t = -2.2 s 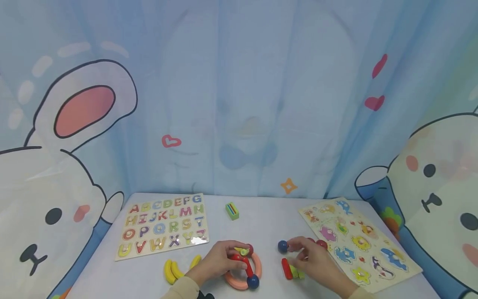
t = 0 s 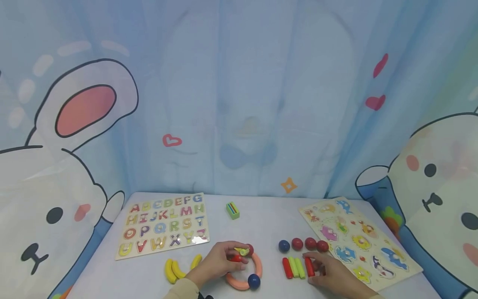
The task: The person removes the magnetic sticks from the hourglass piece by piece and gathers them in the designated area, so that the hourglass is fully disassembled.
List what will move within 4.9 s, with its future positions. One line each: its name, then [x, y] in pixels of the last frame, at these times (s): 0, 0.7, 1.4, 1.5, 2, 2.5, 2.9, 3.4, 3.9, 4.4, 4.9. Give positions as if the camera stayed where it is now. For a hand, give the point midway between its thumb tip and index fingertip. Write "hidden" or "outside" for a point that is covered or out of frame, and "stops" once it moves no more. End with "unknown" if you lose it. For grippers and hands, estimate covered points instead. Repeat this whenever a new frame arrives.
lime green magnetic stick: [245, 252] [245, 252] [245, 252] [245, 252] [244, 249] [246, 244] [249, 239] [266, 238] [323, 268] [315, 268] [314, 268]
red magnetic stick: [236, 258] [236, 258] [236, 258] [236, 258] [232, 258] [226, 255] [225, 255] [225, 255] [225, 257] [225, 257] [229, 262]
blue magnetic ball: hidden hidden hidden hidden hidden [219, 257] [218, 256] [218, 257] [219, 258] [219, 259] [224, 269]
left hand: [260, 254] [260, 253] [259, 254] [259, 254] [254, 253] [244, 256] [243, 258] [243, 256] [244, 257] [243, 258] [242, 268]
right hand: [315, 264] [319, 261] [260, 248] [258, 249] [257, 248] [257, 244] [259, 240] [276, 235] [326, 265] [324, 267] [318, 265]

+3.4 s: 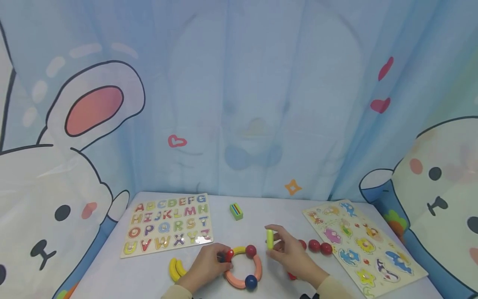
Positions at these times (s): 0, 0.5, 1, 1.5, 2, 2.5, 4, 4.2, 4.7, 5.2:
lime green magnetic stick: [270, 239] [326, 270] [319, 270] stops
red magnetic stick: [229, 255] [229, 257] [229, 258] [232, 263] [235, 268] [242, 270] [301, 255] [328, 262] [325, 270] [323, 270]
blue magnetic ball: [221, 257] [223, 258] [222, 259] [227, 269] [231, 276] [239, 281] [242, 281] [242, 283] [242, 287] [242, 288]
blue magnetic ball: [251, 282] [252, 283] [252, 282] [257, 283] [262, 280] [264, 263] stops
red magnetic ball: [251, 251] [250, 251] [250, 251] [250, 252] [247, 252] [237, 249] [237, 250] [235, 252] [232, 255] [232, 257]
yellow curved magnetic stick: [239, 250] [238, 250] [238, 250] [237, 254] [236, 257] [232, 264] [232, 269] [231, 270] [229, 275] [230, 275]
pink curved magnetic stick: [258, 266] [259, 266] [259, 266] [261, 265] [259, 261] [253, 252] [252, 251] [251, 252] [248, 254] [248, 254]
pink curved magnetic stick: [234, 281] [234, 281] [235, 282] [240, 286] [246, 290] [256, 281] stops
left hand: [246, 257] [247, 258] [247, 259] [246, 269] [249, 273] [253, 277] [253, 276] [249, 276] stops
right hand: [279, 236] [330, 267] [327, 269] [321, 267] [275, 276] [277, 259] [307, 251] [331, 258] [330, 267] [333, 266]

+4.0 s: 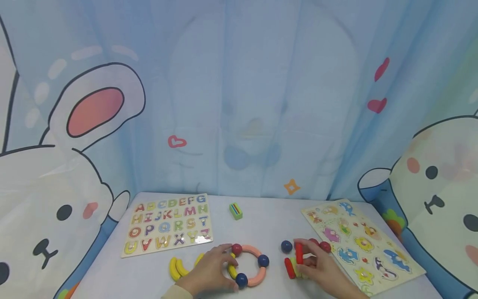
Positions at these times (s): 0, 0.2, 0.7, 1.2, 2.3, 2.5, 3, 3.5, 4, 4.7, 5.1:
red magnetic stick: [300, 253] [326, 260] [324, 268] stops
blue magnetic ball: [241, 280] [241, 281] [242, 286] [242, 286] [243, 286] [243, 286] [245, 284] [248, 275] [275, 243] [285, 228] [285, 232]
yellow curved magnetic stick: [232, 267] [231, 269] [229, 273] [229, 274] [231, 276] stops
right hand: [306, 250] [329, 257] [329, 266] [332, 264] [254, 284] [255, 283] [256, 283] [258, 272] [283, 240] [294, 225] [294, 230]

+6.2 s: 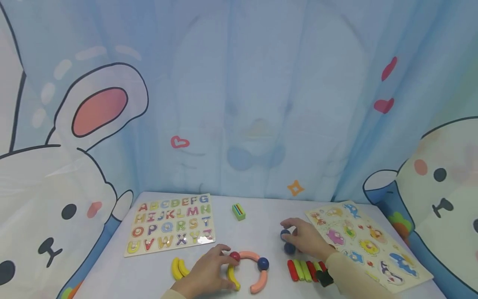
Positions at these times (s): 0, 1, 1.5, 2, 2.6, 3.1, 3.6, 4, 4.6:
blue magnetic ball: [263, 264] [263, 262] [263, 263] [264, 263] [264, 263] [255, 255] [249, 258] [244, 260] [241, 256]
red magnetic ball: [235, 257] [235, 257] [235, 257] [234, 257] [235, 258] [233, 272] [237, 286] [236, 291] [244, 288]
yellow curved magnetic stick: [232, 277] [232, 276] [231, 277] [209, 270] [200, 269] hidden hidden hidden [198, 264]
pink curved magnetic stick: [249, 255] [250, 255] [250, 254] [249, 255] [250, 254] [243, 257] [238, 267] [233, 274] [235, 274]
pink curved magnetic stick: [260, 283] [259, 284] [259, 285] [259, 284] [260, 284] [266, 271] [260, 261] [257, 263] [257, 256]
left hand: [253, 273] [254, 275] [252, 276] [230, 268] [226, 264] [249, 260] [252, 271] stops
right hand: [292, 229] [270, 259] [269, 259] [269, 259] [269, 259] [271, 250] [272, 253] [271, 258] [254, 284]

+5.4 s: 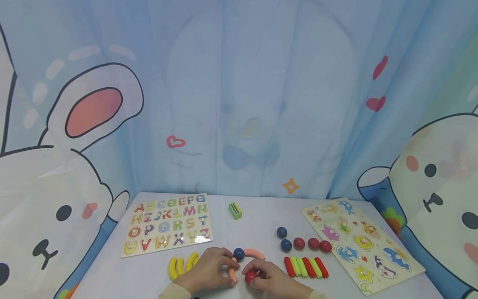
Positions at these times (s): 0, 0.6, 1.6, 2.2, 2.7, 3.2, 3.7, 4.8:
blue magnetic ball: [239, 253] [239, 254] [239, 254] [238, 254] [235, 257] [235, 258] [237, 263] [241, 275]
red magnetic ball: [251, 277] [293, 226] [293, 233] stops
pink curved magnetic stick: [232, 273] [232, 274] [232, 273] [231, 273] [227, 276] [224, 276] [202, 270] hidden
pink curved magnetic stick: [255, 253] [255, 254] [256, 254] [255, 254] [249, 256] [249, 256] [250, 257] [240, 259]
left hand: [252, 271] [252, 272] [252, 273] [253, 272] [248, 274] [245, 273] [224, 268] [253, 260]
right hand: [260, 273] [300, 225] [302, 229] [287, 229] [260, 253] stops

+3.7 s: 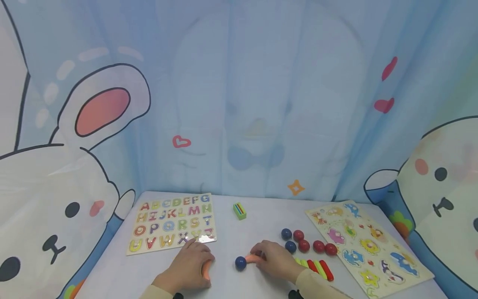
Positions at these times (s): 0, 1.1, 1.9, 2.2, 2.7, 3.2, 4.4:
blue magnetic ball: [240, 263] [245, 276] [250, 275] [250, 274] [252, 273] [256, 269] [310, 233]
pink curved magnetic stick: [254, 258] [243, 259] [240, 266] [240, 267] [229, 268] [211, 270] [210, 271]
left hand: [228, 268] [257, 261] [258, 267] [258, 269] [248, 268] [231, 270] [231, 271]
right hand: [265, 255] [266, 252] [260, 272] [259, 272] [261, 271] [265, 267] [319, 229]

